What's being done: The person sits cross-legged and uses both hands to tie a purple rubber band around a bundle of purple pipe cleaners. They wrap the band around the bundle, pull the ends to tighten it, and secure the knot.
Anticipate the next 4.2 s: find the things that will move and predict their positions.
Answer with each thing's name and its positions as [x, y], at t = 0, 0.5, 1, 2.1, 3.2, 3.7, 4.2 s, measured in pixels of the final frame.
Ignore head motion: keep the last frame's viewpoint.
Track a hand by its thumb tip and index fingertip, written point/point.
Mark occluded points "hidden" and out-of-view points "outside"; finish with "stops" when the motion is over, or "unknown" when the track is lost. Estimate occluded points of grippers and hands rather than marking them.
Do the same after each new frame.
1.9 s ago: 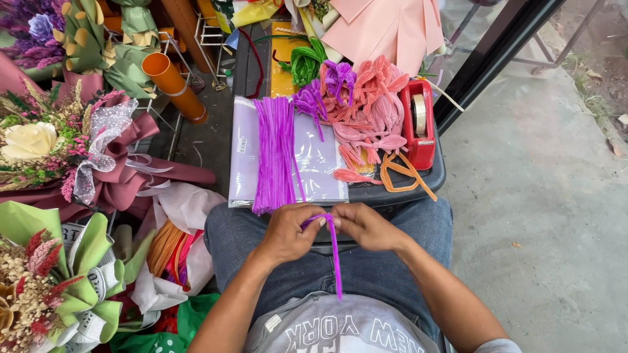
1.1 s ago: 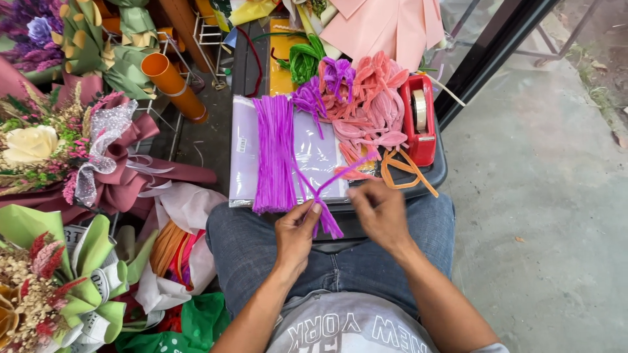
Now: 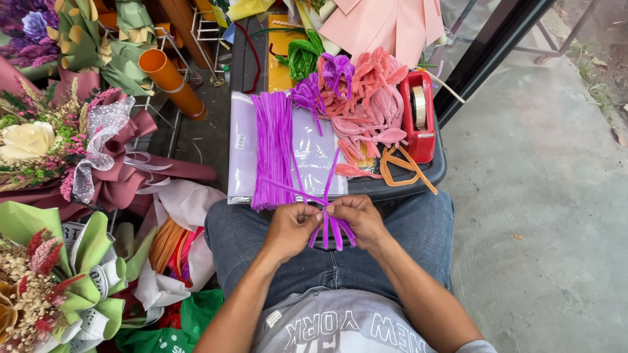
left hand: [322, 216]/[325, 216] [322, 216]/[324, 216] [322, 222]/[323, 223] [324, 226]/[327, 236] [318, 220]/[324, 234] [317, 219]/[324, 233] [325, 221]/[329, 233]
right hand: [325, 208]/[324, 212] [321, 209]/[320, 211] [322, 209]/[322, 211] [331, 202]/[328, 207] stops

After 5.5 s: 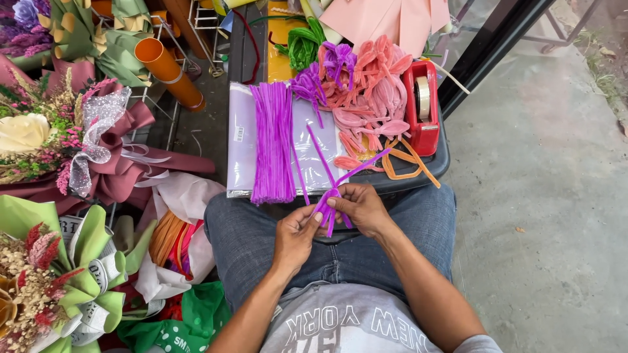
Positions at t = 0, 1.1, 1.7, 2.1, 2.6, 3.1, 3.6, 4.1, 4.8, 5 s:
left hand: [321, 212]/[325, 205] [325, 218]/[328, 221] [336, 233]/[333, 244] [323, 219]/[327, 224] [322, 218]/[326, 223] [322, 214]/[327, 219] [323, 210]/[329, 212] [323, 210]/[329, 207] [321, 220]/[324, 225] [318, 222]/[319, 232]
right hand: [324, 199]/[328, 201] [323, 202]/[324, 197] [328, 195]/[329, 208] [331, 201]/[330, 200] [331, 208]/[334, 205] [332, 215]/[333, 208] [327, 214]/[330, 208] [323, 206]/[327, 204] [318, 211]/[323, 208] [322, 198]/[325, 205]

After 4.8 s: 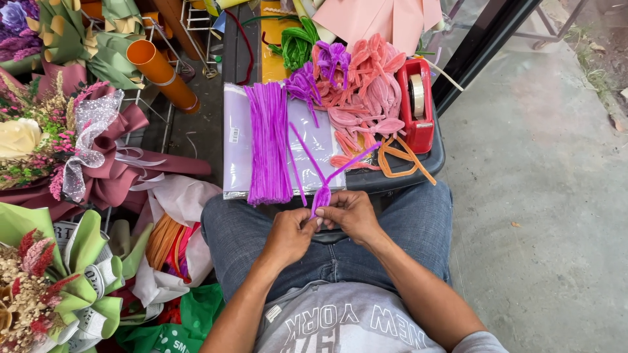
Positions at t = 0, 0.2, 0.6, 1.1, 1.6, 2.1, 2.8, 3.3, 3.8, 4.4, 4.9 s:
purple pipe cleaner petal bundle: [321, 199] [321, 205] [326, 211] [329, 213] [327, 211] [325, 205] [329, 207] [323, 207] stops
left hand: [319, 220]/[321, 224] [315, 222]/[317, 231] [328, 228]/[324, 243] [328, 228]/[322, 243] [328, 227]/[323, 242] [324, 223]/[323, 236] [327, 223]/[326, 238] [321, 225]/[322, 237] [313, 226]/[315, 239] [323, 216]/[328, 225] [321, 219]/[324, 231]
right hand: [316, 210]/[320, 208] [320, 198]/[323, 204] [325, 191]/[329, 206] [331, 192]/[336, 206] [323, 196]/[328, 200] [318, 199]/[325, 199] [330, 186]/[330, 203] [342, 179]/[336, 167] [344, 184]/[348, 182] [333, 194]/[331, 188] [324, 193]/[324, 186]

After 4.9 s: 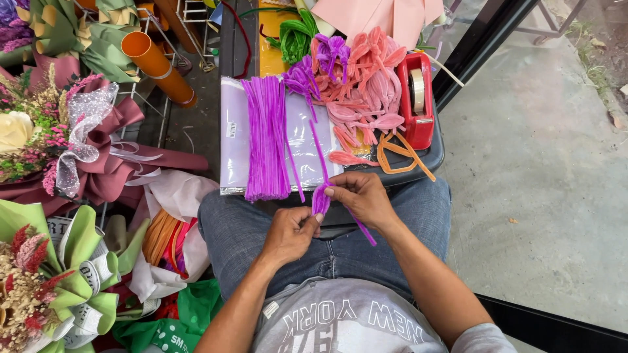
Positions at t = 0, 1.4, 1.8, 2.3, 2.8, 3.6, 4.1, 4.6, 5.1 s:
purple pipe cleaner petal bundle: [321, 199] [318, 183] [314, 179] [314, 180] [317, 177] [323, 194] [316, 197] [312, 203] [314, 205]
left hand: [319, 216]/[322, 228] [321, 200]/[326, 210] [317, 197]/[320, 212] [325, 195]/[322, 214] [326, 191]/[332, 205] [319, 213]/[314, 231] [318, 203]/[308, 207] [314, 186]/[304, 211] [310, 185]/[307, 201]
right hand: [323, 189]/[323, 183] [321, 196]/[324, 192] [324, 196]/[324, 193] [322, 200]/[322, 197] [328, 196]/[322, 193] [311, 203]/[312, 216] [316, 206]/[313, 220] [315, 214]/[316, 233] [322, 217]/[323, 238]

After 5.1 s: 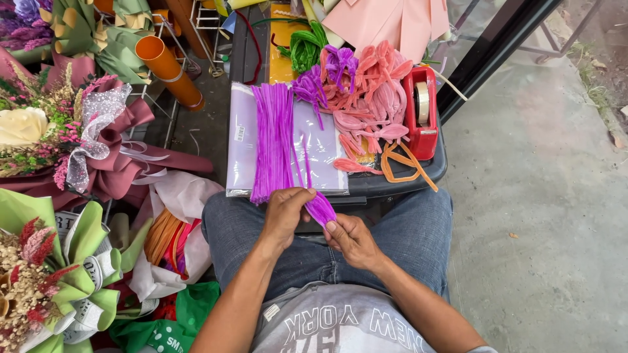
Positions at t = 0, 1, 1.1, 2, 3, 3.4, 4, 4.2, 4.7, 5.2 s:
purple pipe cleaner petal bundle: [320, 209] [322, 213] [324, 212] [324, 203] [324, 197] [323, 198] [324, 198] [323, 198] [317, 227] [321, 232]
left hand: [317, 189]/[313, 205] [318, 187]/[314, 204] [312, 186]/[313, 200] [310, 186]/[316, 184] [322, 213]/[319, 193] [329, 215]/[322, 195] [331, 211]/[323, 197] [331, 212]/[324, 197] [325, 233]/[331, 224] [330, 237]/[338, 227]
right hand: [327, 221]/[327, 242] [327, 227]/[328, 247] [330, 225]/[329, 246] [330, 217]/[329, 237] [328, 207]/[327, 227] [326, 209]/[329, 231] [328, 206]/[332, 230] [327, 207]/[333, 231] [322, 232]/[339, 244] [329, 233]/[346, 244]

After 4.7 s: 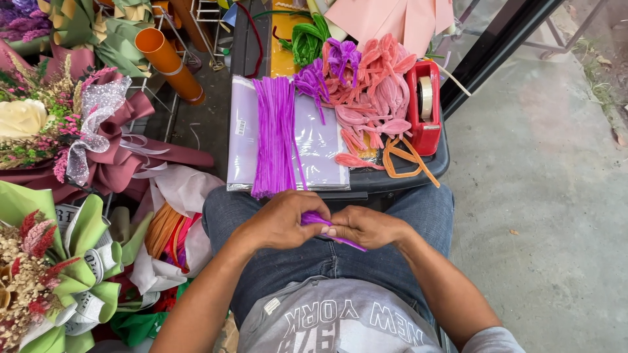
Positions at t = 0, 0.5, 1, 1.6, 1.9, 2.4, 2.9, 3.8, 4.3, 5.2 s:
purple pipe cleaner petal bundle: [318, 222] [322, 227] [319, 220] [315, 211] [326, 214] [325, 203] [324, 197] [330, 203] [327, 205] [323, 198]
left hand: [326, 228]/[333, 219] [332, 232]/[339, 222] [326, 228]/[332, 218] [326, 220]/[326, 208] [324, 219]/[331, 212] [319, 214]/[324, 213] [321, 203]/[324, 205] [327, 212]/[332, 210] [321, 209]/[325, 209] [319, 202]/[322, 200]
right hand: [323, 227]/[340, 240] [330, 228]/[347, 239] [333, 226]/[342, 238] [329, 215]/[342, 228] [329, 213]/[343, 228] [337, 202]/[336, 201] [340, 199]/[338, 196] [330, 206]/[335, 205] [323, 196]/[324, 200] [326, 205]/[326, 201]

